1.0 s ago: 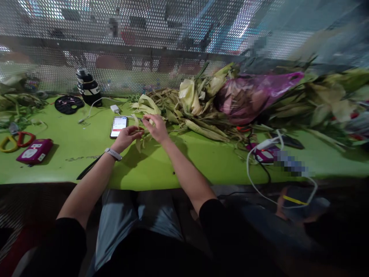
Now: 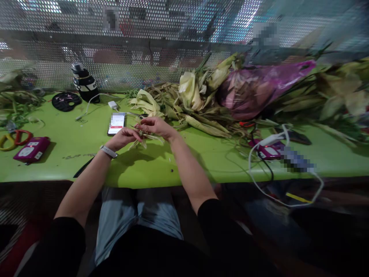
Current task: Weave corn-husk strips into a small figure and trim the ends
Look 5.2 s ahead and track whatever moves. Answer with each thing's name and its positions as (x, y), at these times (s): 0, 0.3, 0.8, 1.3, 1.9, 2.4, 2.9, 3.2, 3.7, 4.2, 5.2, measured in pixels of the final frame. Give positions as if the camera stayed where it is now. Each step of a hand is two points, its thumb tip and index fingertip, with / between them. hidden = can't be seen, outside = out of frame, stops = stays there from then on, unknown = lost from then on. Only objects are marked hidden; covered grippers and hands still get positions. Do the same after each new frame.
woven corn-husk strips: (140, 135) (138, 131) (139, 132) (136, 130) (135, 127) (132, 125) (138, 129) (137, 129) (137, 127) (128, 124) (141, 131)
left hand: (140, 138)/(140, 141) (138, 133)/(136, 127) (139, 134)/(141, 128) (137, 127)/(134, 123) (133, 120)/(131, 125) (129, 120)/(131, 125) (138, 126)/(137, 129) (139, 127)/(139, 129) (136, 124)/(135, 127) (127, 119)/(126, 120) (141, 127)/(140, 132)
right hand: (137, 129)/(137, 129) (139, 119)/(141, 125) (136, 116)/(139, 124) unknown

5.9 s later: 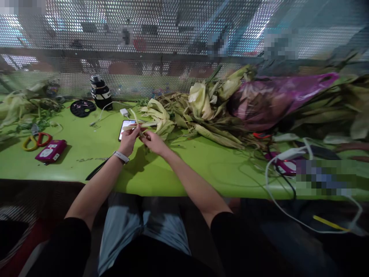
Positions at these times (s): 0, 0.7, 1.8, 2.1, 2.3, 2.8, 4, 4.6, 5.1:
woven corn-husk strips: (141, 131) (139, 131) (146, 131) (146, 130) (143, 129) (146, 133) (148, 130) (146, 129) (149, 129)
left hand: (141, 126)/(139, 126) (142, 130)/(140, 128) (145, 130)/(145, 125) (145, 131)/(144, 129) (142, 128)/(140, 126) (145, 131)/(143, 129) (147, 133)/(144, 127) (143, 134)/(142, 127) (149, 130)/(149, 130)
right hand: (138, 136)/(141, 138) (141, 135)/(140, 133) (146, 127)/(148, 129) (146, 127)/(148, 127) (144, 132)/(147, 130) (147, 132)/(146, 132) (147, 127)/(148, 128) stops

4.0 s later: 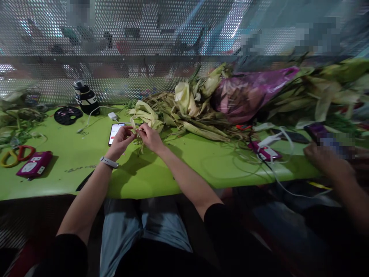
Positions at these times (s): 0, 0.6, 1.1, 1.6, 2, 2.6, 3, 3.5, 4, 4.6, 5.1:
left hand: (136, 136)/(133, 130) (132, 137)/(131, 130) (138, 133)/(139, 133) (135, 131)/(135, 135) (131, 129)/(132, 129) (131, 131)/(126, 128) (128, 130)/(125, 130) (130, 130)/(125, 129) (132, 132)/(126, 130) (135, 134)/(132, 132) (131, 132)/(126, 131)
right hand: (136, 130)/(137, 131) (136, 128)/(138, 130) (138, 127)/(140, 131) (137, 127)/(138, 129) (131, 129)/(132, 136) (132, 136)/(134, 136) (133, 135)/(134, 135) (133, 136)/(134, 136) (134, 134)/(133, 134) (133, 131)/(137, 132) (138, 137)/(142, 138)

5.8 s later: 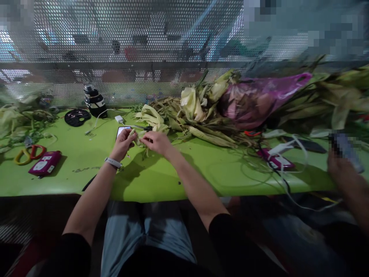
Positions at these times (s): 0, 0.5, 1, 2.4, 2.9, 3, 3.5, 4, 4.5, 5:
woven corn-husk strips: (138, 138) (143, 138) (143, 137) (147, 140) (144, 139) stops
left hand: (139, 134)/(134, 134) (142, 137)/(140, 135) (141, 135)/(140, 133) (145, 144)/(145, 137) (142, 139)/(139, 133) (142, 139)/(139, 133) (145, 144)/(143, 137) (138, 134)/(138, 133) (138, 133)/(136, 130) (139, 132)/(137, 137)
right hand: (141, 140)/(143, 142) (141, 133)/(146, 134) (141, 132)/(145, 130) (144, 138)/(150, 133) (145, 132)/(146, 134) (144, 136)/(144, 135) (145, 138)/(146, 132) (152, 123)/(152, 130) (148, 126)/(149, 131) (145, 129)/(146, 133)

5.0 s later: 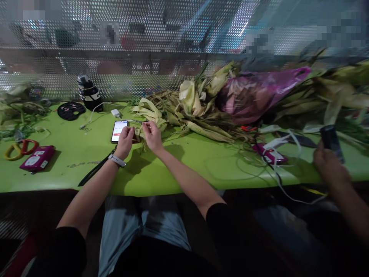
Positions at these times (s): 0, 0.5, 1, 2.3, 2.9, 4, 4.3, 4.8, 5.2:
woven corn-husk strips: (139, 134) (141, 133) (141, 134) (142, 132) (135, 130) (142, 138) (143, 140) (137, 134) (138, 135)
left hand: (136, 127)/(133, 132) (134, 127)/(132, 131) (135, 127)/(134, 135) (140, 131)/(139, 133) (135, 127)/(135, 127) (147, 141)/(143, 143) (149, 143)/(147, 144) (135, 126)/(136, 134) (136, 128)/(135, 136)
right hand: (142, 123)/(143, 127) (149, 120)/(148, 124) (146, 123)/(146, 126) (146, 121)/(149, 123) (130, 139)/(134, 140) (136, 130)/(136, 133) (135, 128)/(138, 131) (135, 132)/(139, 140) (137, 133)/(142, 139)

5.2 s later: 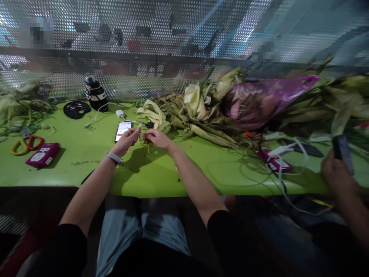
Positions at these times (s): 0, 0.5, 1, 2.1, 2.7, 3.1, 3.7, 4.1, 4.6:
woven corn-husk strips: (142, 136) (146, 139) (149, 140) (148, 137) (141, 138) (143, 138) (146, 139) (148, 139) (148, 147)
left hand: (141, 129)/(139, 137) (146, 136)/(146, 138) (149, 141)/(147, 144) (142, 132)/(144, 133) (140, 131)/(141, 135) (143, 132)/(142, 134) (147, 134)/(145, 139) (151, 141)/(149, 144) (150, 146)/(149, 150)
right hand: (141, 133)/(146, 140) (147, 127)/(151, 139) (147, 128)/(152, 135) (155, 118)/(154, 130) (141, 131)/(143, 140) (141, 132)/(144, 137) (145, 127)/(151, 140) (146, 128)/(146, 129) (142, 132)/(140, 136)

